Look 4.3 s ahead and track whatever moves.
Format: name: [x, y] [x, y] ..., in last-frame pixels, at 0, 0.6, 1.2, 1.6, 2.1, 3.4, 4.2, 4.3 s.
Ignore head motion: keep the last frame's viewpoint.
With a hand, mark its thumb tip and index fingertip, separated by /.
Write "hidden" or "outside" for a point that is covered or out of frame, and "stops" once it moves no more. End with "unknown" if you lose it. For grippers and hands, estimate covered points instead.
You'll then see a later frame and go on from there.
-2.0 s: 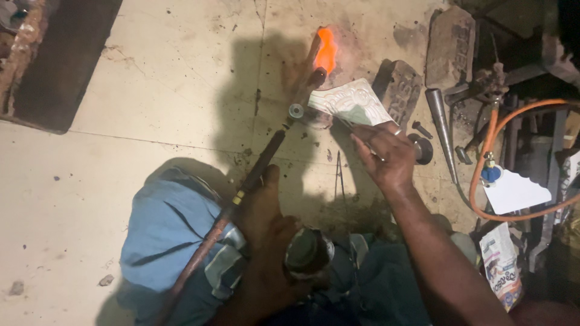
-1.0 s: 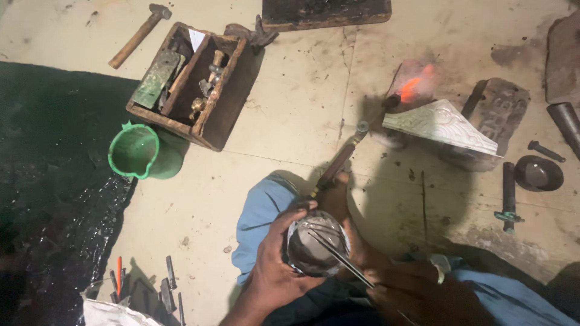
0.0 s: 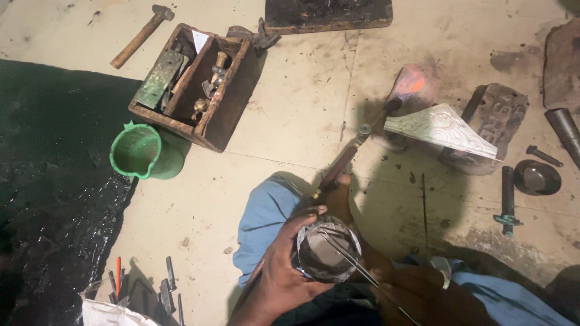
small round metal cup: [327, 250] [326, 249] [329, 251] [328, 253] [338, 246] [388, 250] [382, 234] [382, 234]
long metal tweezers: [361, 269] [365, 273] [367, 276] [387, 280] [385, 276] [529, 182] [531, 165] [531, 166]
left hand: [341, 277]/[313, 216] [340, 275]/[312, 214] [342, 276]/[315, 216] [343, 278]/[316, 218] [349, 271]/[326, 212] [395, 278]/[380, 221] [390, 249]/[371, 206] [392, 253]/[371, 207]
right hand: [400, 313]/[394, 291] [399, 309]/[397, 291] [400, 314]/[397, 298] [407, 313]/[405, 295] [412, 314]/[408, 291] [536, 193]/[540, 187] [532, 168]/[535, 162] [531, 169]/[535, 164]

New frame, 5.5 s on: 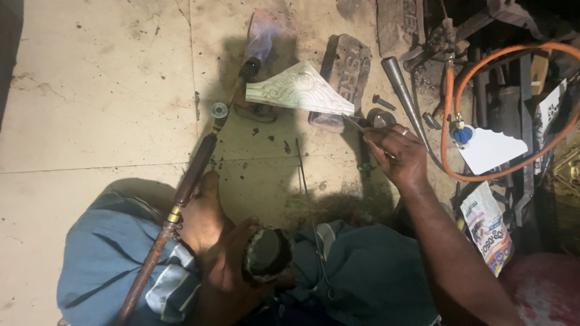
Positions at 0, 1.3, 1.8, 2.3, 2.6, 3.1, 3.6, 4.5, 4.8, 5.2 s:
small round metal cup: [267, 255] [267, 254] [238, 289] outside outside outside outside [243, 283] [252, 271] [248, 268]
long metal tweezers: [372, 138] [380, 139] [324, 301] [251, 303] [260, 297] [281, 275] [300, 256] [370, 153] [342, 118] [331, 114]
left hand: [290, 277]/[249, 228] [285, 275]/[248, 230] [254, 316]/[206, 259] outside outside outside outside/[131, 319] [264, 305]/[221, 249] [267, 284]/[229, 243] [269, 291]/[225, 239]
right hand: [368, 140]/[368, 134] [377, 141]/[382, 135] [364, 281]/[370, 275] [287, 303]/[290, 294] [288, 304]/[290, 292] [306, 275]/[308, 266] [321, 248]/[318, 240] [393, 162]/[398, 156] [351, 122]/[353, 118] [334, 117]/[337, 110]

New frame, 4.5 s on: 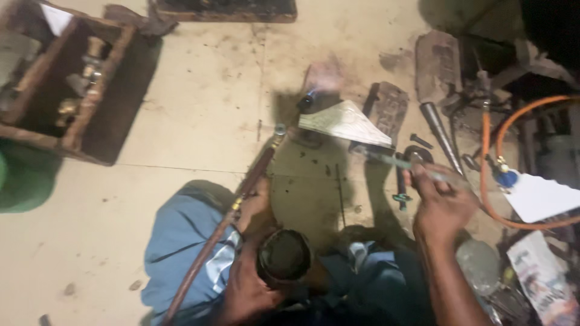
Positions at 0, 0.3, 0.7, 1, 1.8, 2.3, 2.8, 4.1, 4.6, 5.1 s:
small round metal cup: [284, 257] [291, 250] [288, 246] [290, 249] [288, 247] [267, 264] [226, 278] [237, 253] [247, 253] [303, 262]
long metal tweezers: [399, 163] [376, 138] [367, 134] [367, 134] [385, 136] [341, 195] [276, 280] [352, 227] [362, 174] [369, 136]
left hand: [298, 280]/[270, 227] [302, 266]/[276, 222] [304, 270]/[273, 219] [298, 270]/[275, 221] [296, 270]/[274, 222] [275, 292]/[252, 232] [243, 305]/[203, 240] [256, 277]/[214, 222] [262, 281]/[231, 222] [302, 284]/[294, 234]
right hand: [418, 171]/[423, 167] [384, 141]/[387, 138] [370, 137]/[373, 132] [369, 138]/[372, 133] [384, 138]/[387, 132] [410, 237]/[422, 229] [319, 304]/[317, 294] [369, 226]/[368, 224] [382, 202]/[379, 205] [374, 139]/[375, 135]

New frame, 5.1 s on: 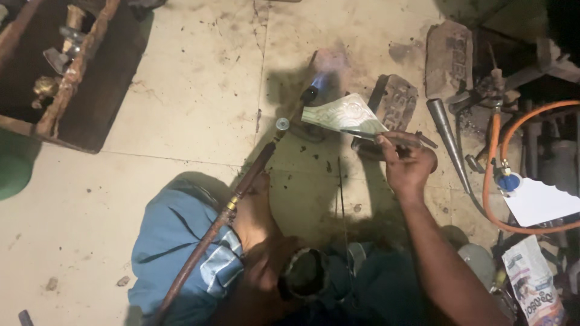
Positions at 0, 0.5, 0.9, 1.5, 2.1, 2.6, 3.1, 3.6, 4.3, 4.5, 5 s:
small round metal cup: [304, 274] [301, 269] [301, 270] [301, 270] [302, 271] [285, 284] [236, 302] outside outside outside outside
long metal tweezers: [379, 139] [365, 130] [364, 132] [365, 134] [376, 131] [349, 203] [311, 305] [331, 313] [299, 316] [296, 309] outside
left hand: [303, 297]/[297, 245] [301, 295]/[293, 240] [303, 294]/[293, 238] [300, 297]/[292, 238] [303, 298]/[292, 240] [287, 317]/[272, 248] [266, 321]/[212, 267] outside/[226, 277] outside/[206, 270] outside/[201, 276] outside/[202, 274]
right hand: [384, 142]/[385, 139] [369, 133]/[372, 129] [365, 132]/[368, 127] [365, 135]/[368, 129] [384, 135]/[388, 128] [435, 263]/[432, 263] [319, 299]/[308, 290] [270, 260]/[236, 277] [250, 210]/[195, 242] [253, 209]/[193, 244] [254, 206]/[194, 230]

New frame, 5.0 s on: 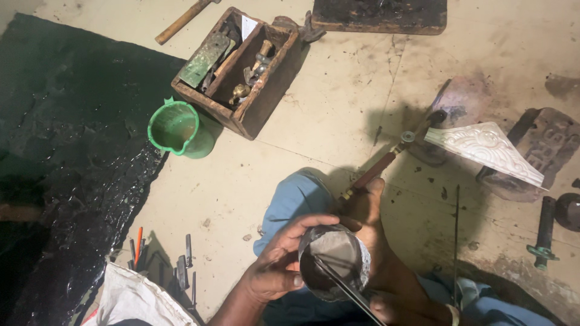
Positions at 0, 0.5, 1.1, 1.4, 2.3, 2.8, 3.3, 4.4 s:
small round metal cup: [333, 263] [336, 263] [342, 271] [344, 264] [350, 262] [394, 273] [390, 256] [394, 258]
long metal tweezers: [353, 294] [370, 282] [383, 283] [394, 282] [388, 284] [570, 234] [536, 179] [553, 183]
left hand: [300, 281]/[335, 220] [302, 281]/[336, 220] [306, 287]/[344, 227] [310, 282]/[345, 222] [316, 277]/[347, 220] [365, 279]/[381, 248] [362, 258]/[384, 237] [366, 259]/[386, 234]
right hand: [376, 190]/[321, 200] [370, 192]/[324, 198] [421, 262]/[395, 255] [434, 277]/[423, 273] [432, 293]/[428, 292] outside [536, 178]/[539, 171] [552, 182]/[561, 180]

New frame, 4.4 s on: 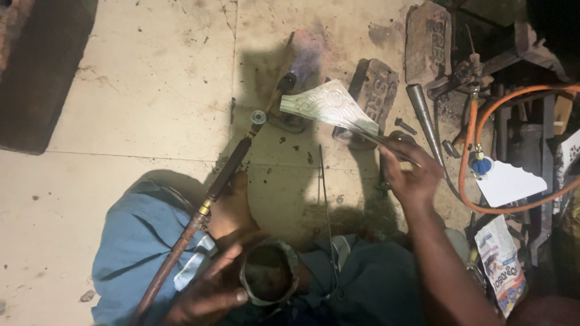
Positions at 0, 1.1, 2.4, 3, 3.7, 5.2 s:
small round metal cup: [269, 273] [329, 209] [318, 208] stops
long metal tweezers: [385, 145] [418, 223] [387, 227] stops
gas torch with brown handle: [246, 142] [246, 142] [272, 211] [271, 220] [277, 221] [271, 230]
left hand: [240, 290]/[258, 240] [303, 210]/[307, 164] [258, 276]/[262, 244] [261, 282]/[263, 250] [266, 284]/[269, 248] [258, 290]/[264, 249]
right hand: [385, 147]/[391, 144] [374, 232]/[375, 216] [278, 214]/[284, 203] [277, 214]/[279, 203] [274, 223]/[286, 200] [381, 226]/[382, 217]

